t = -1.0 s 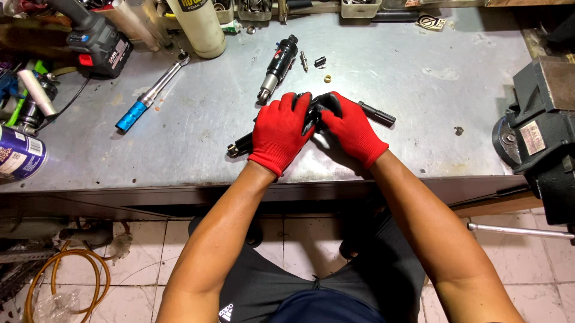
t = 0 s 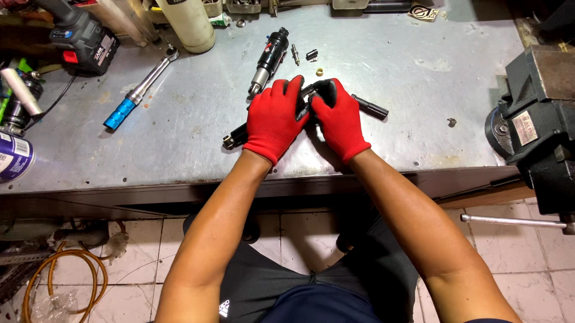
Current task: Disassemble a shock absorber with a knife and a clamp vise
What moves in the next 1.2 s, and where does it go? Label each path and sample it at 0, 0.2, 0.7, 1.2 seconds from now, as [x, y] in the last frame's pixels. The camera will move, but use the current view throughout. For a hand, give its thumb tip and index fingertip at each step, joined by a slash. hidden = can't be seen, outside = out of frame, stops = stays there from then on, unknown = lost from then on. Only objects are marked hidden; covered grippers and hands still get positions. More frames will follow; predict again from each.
small brass bushing: [313, 95] [331, 81] [329, 74] [328, 68]
black shock absorber: [270, 118] [261, 121] stops
left hand: [307, 103]/[300, 76] [300, 116]/[292, 81] [299, 115]/[285, 92] [300, 116]/[286, 91]
right hand: [314, 95]/[316, 87] [329, 86]/[334, 80] [334, 65]/[339, 59] [342, 70]/[340, 63]

